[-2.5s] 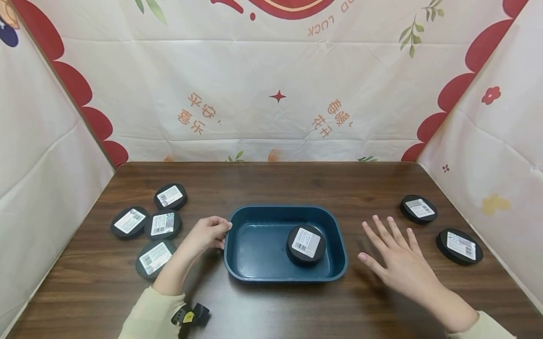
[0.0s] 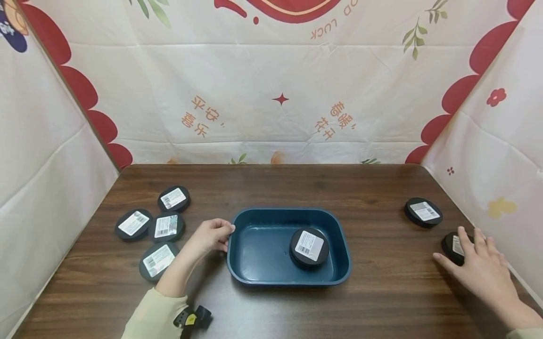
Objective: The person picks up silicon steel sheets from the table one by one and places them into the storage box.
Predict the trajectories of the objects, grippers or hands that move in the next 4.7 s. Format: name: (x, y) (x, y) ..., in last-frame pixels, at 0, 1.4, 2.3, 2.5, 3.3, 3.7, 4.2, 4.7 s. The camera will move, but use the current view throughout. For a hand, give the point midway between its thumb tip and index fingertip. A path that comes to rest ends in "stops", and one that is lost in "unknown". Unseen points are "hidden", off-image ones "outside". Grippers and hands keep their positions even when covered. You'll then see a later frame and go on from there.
black round disc with white label: (456, 246) (462, 245) (464, 246) (465, 245) (454, 243) (440, 240) (431, 237) (420, 235)
right hand: (458, 237) (475, 250) (478, 245) (479, 245) (466, 244) (453, 240) (445, 238) (434, 237)

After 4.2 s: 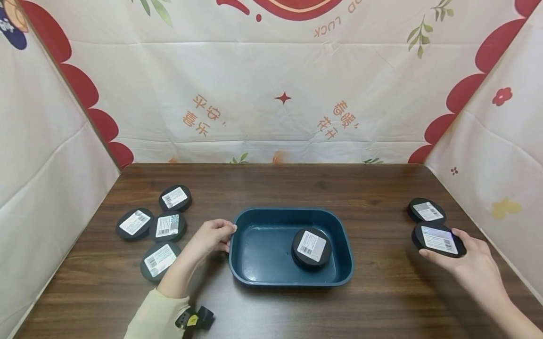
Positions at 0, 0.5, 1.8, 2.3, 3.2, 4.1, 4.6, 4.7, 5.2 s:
black round disc with white label: (438, 240) (427, 238) (373, 230) (356, 233) (329, 237) (315, 241) stops
right hand: (449, 240) (438, 238) (382, 230) (363, 232) (336, 236) (323, 242) stops

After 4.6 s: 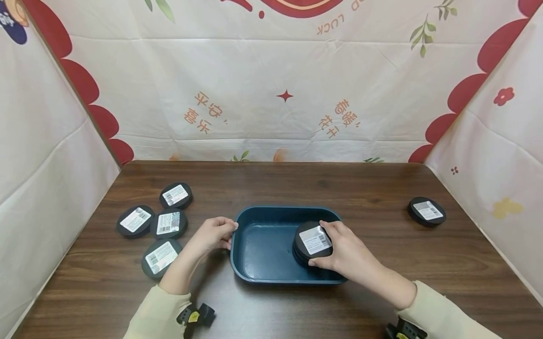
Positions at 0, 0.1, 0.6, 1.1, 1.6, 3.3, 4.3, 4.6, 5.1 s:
right hand: (323, 242) (323, 242) (324, 243) (324, 244) (325, 243) (353, 232) unknown

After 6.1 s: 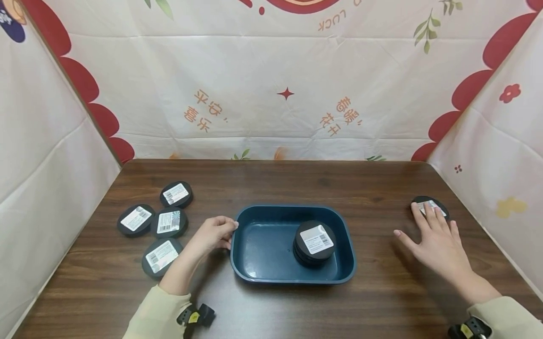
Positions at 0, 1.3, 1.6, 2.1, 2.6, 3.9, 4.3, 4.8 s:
black round disc with white label: (430, 207) (430, 207) (430, 207) (427, 207) (428, 207) (424, 211) (414, 211) (405, 212)
right hand: (413, 216) (433, 204) (435, 203) (439, 204) (443, 207) (434, 211) (422, 210) (411, 211)

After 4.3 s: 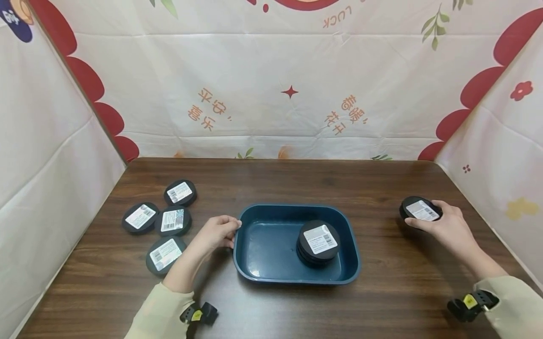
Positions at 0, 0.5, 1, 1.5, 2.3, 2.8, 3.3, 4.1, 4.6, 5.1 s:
black round disc with white label: (421, 211) (411, 212) (402, 212) (391, 213) (361, 224) (338, 230) (326, 233) (322, 235) stops
right hand: (429, 210) (417, 211) (408, 211) (397, 213) (365, 222) (343, 229) (332, 232) (327, 235) (327, 235) (344, 218)

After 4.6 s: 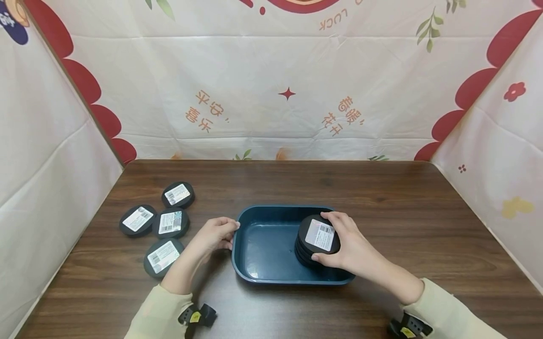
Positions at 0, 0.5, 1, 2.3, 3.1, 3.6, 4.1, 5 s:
left hand: (248, 228) (248, 228) (248, 228) (247, 227) (246, 224) (239, 217) (225, 215) (197, 229)
right hand: (325, 235) (342, 218) (357, 234) (356, 241) stops

